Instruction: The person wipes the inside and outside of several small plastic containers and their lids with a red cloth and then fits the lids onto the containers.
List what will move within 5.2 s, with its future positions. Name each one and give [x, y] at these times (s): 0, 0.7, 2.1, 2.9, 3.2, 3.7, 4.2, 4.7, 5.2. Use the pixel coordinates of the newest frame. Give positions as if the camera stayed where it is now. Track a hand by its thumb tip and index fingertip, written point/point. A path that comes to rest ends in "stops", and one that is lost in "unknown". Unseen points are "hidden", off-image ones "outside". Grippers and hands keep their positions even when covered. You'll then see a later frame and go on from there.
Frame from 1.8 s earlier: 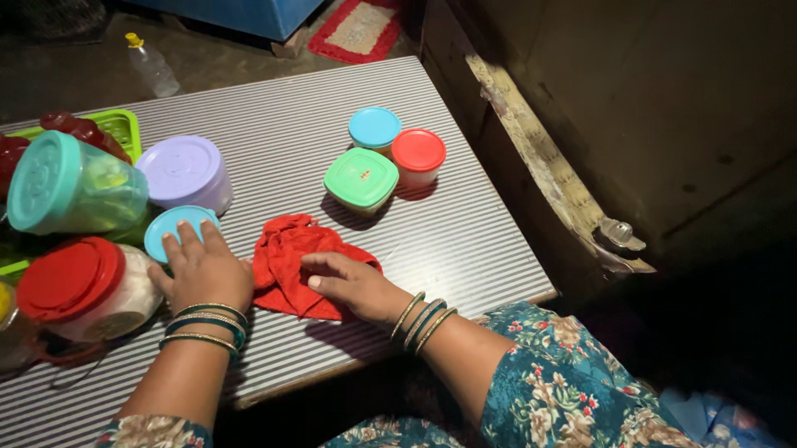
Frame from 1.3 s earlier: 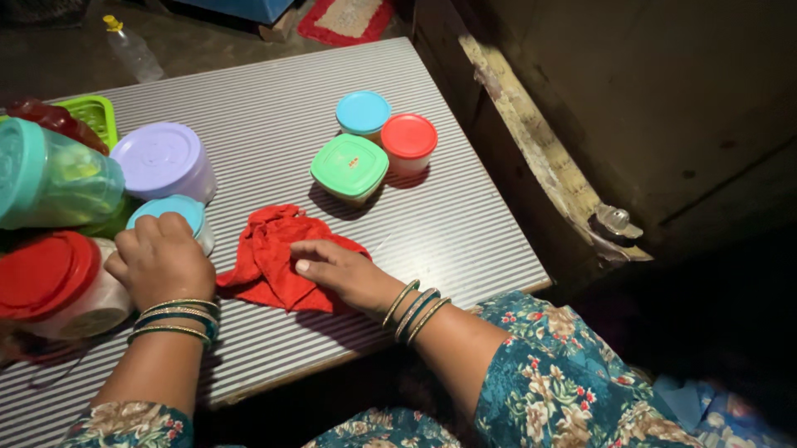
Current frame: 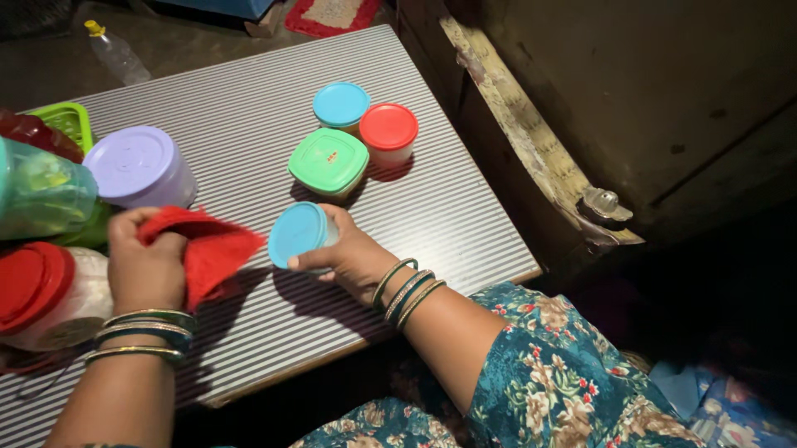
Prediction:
small round container with blue lid: [305, 236] [309, 255] [304, 245] [309, 247] [309, 250] [298, 253] [309, 246] [302, 250] [300, 253]
red cloth: [205, 251] [291, 234] [295, 249] [279, 242] [200, 250] [176, 270] [298, 254] [183, 260] [183, 283]
left hand: [187, 236]/[170, 217] [299, 240]/[288, 210] [305, 256]/[291, 232] [287, 269]/[312, 236] [286, 256]/[297, 228] [267, 273]/[267, 274] [292, 271]/[315, 240] [280, 263]/[283, 243] [277, 286]/[277, 283]
right hand: [294, 265]/[303, 211] [305, 295]/[305, 218] stops

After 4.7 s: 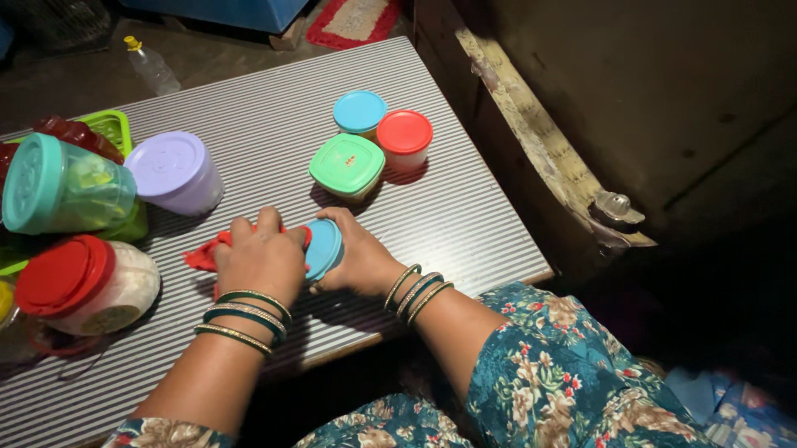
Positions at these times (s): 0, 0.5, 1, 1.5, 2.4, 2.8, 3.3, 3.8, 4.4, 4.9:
red cloth: [214, 254] [213, 274] [320, 251] [314, 251] [306, 233] [239, 241] [213, 255] [318, 243] [322, 251] [217, 235]
left hand: [301, 260]/[304, 242] [298, 281]/[298, 279] [308, 267]/[327, 242] [310, 277]/[326, 236] [317, 271]/[332, 230] [305, 258]/[314, 229] [283, 264]/[283, 262] [317, 251]/[307, 221] [305, 268]/[323, 254] [296, 255]/[306, 248]

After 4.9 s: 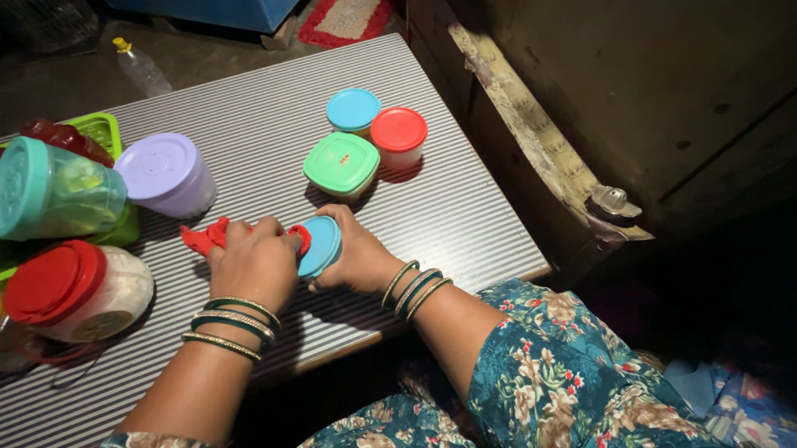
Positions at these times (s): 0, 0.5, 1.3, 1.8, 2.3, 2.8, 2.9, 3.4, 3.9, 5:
small round container with blue lid: [319, 246] [316, 247] [314, 245] [330, 232] [324, 213] [327, 225] [323, 226] [319, 227] [322, 205] [307, 239]
red cloth: [209, 238] [206, 252] [255, 233] [291, 215] [270, 227] [306, 250] [303, 257] [310, 268] [271, 231] [300, 289]
left hand: [290, 256]/[300, 248] [298, 276]/[291, 266] [260, 238]/[250, 209] [321, 246]/[289, 211] [358, 254]/[341, 222] [290, 211]/[277, 195] [280, 208]/[276, 196] [285, 219]/[280, 212] [357, 249]/[342, 218] [255, 219]/[268, 226]
right hand: [314, 290]/[319, 213] [314, 289]/[318, 212] [308, 241]/[320, 201] [349, 183]/[326, 193] [346, 183]/[326, 188] [346, 188]/[318, 190] [345, 191]/[320, 193] [340, 187]/[323, 184] [348, 184]/[333, 190] [322, 196]/[334, 206]

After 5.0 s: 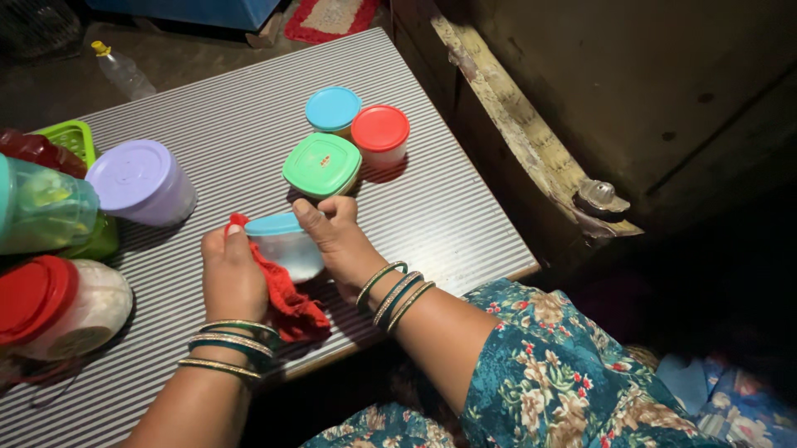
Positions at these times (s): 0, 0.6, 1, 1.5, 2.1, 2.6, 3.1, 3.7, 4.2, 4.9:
small round container with blue lid: [288, 245] [303, 217] [307, 237] [291, 254] [291, 243] [316, 228] [316, 220] [289, 258] [275, 292] [265, 282]
red cloth: [284, 296] [301, 236] [297, 267] [277, 307] [264, 251] [281, 234] [303, 239] [255, 305] [257, 361] [265, 346]
left hand: [234, 227]/[249, 233] [333, 253]/[281, 215] [264, 222]/[257, 209] [243, 214]/[274, 222] [227, 209]/[242, 218] [299, 240]/[266, 217] [297, 228]/[270, 199] [238, 205]/[265, 232] [254, 266]/[279, 257] [224, 261]/[245, 255]
right hand: [300, 201]/[315, 210] [317, 192]/[301, 208] [317, 204]/[299, 212] [313, 208]/[287, 220] [302, 210]/[292, 234] [334, 206]/[319, 213] [329, 201]/[304, 204] [299, 214]/[276, 228] [299, 245]/[303, 255] [456, 398]/[483, 226]

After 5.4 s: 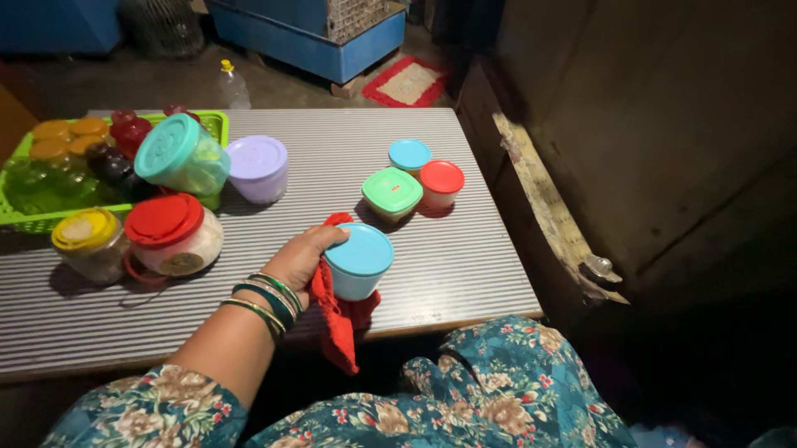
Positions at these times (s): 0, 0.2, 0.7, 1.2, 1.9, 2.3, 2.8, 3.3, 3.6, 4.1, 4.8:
small round container with blue lid: [357, 260] [348, 259] [342, 242] [380, 241] [407, 229] [390, 239] [375, 234] [377, 235] [391, 234] [382, 234] [369, 247]
red cloth: [336, 311] [326, 311] [330, 294] [352, 268] [399, 238] [371, 244] [344, 277] [358, 260] [383, 228] [368, 255] [338, 274]
left hand: [343, 230]/[355, 235] [334, 231]/[345, 237] [327, 217]/[339, 222] [371, 212]/[360, 206] [411, 267]/[408, 222] [374, 201]/[367, 194] [343, 203]/[359, 216] [346, 206]/[347, 204] [386, 234]/[374, 205] [367, 209]/[363, 203] [341, 213]/[339, 225]

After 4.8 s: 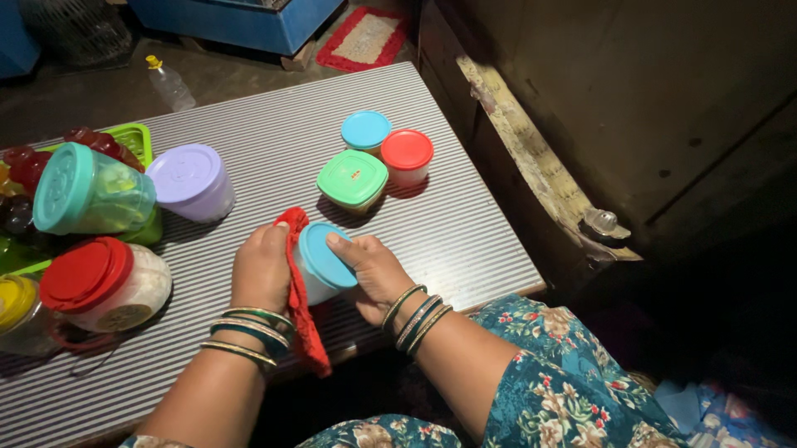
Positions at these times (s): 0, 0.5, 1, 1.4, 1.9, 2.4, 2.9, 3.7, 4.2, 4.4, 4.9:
small round container with blue lid: [325, 261] [342, 253] [344, 247] [323, 257] [318, 262] [317, 263] [310, 264] [326, 248] [347, 272] [340, 263] [377, 220]
red cloth: [299, 296] [318, 239] [320, 230] [297, 295] [301, 304] [305, 321] [310, 332] [264, 260] [339, 235] [328, 229] [215, 280]
left hand: [285, 227]/[291, 239] [320, 243]/[314, 223] [328, 237]/[316, 212] [283, 223]/[293, 234] [273, 221]/[307, 226] [283, 227]/[307, 234] [288, 233]/[311, 241] [209, 213]/[234, 208] [347, 246]/[338, 213] [328, 240]/[319, 218] [285, 256]/[285, 225]
right hand: [329, 235]/[319, 252] [345, 223]/[324, 236] [349, 215]/[326, 226] [337, 226]/[329, 239] [336, 226]/[332, 241] [330, 230]/[335, 229] [337, 228]/[323, 231] [348, 218]/[348, 223] [356, 228]/[339, 225] [350, 228]/[335, 227] [391, 208]/[395, 202]

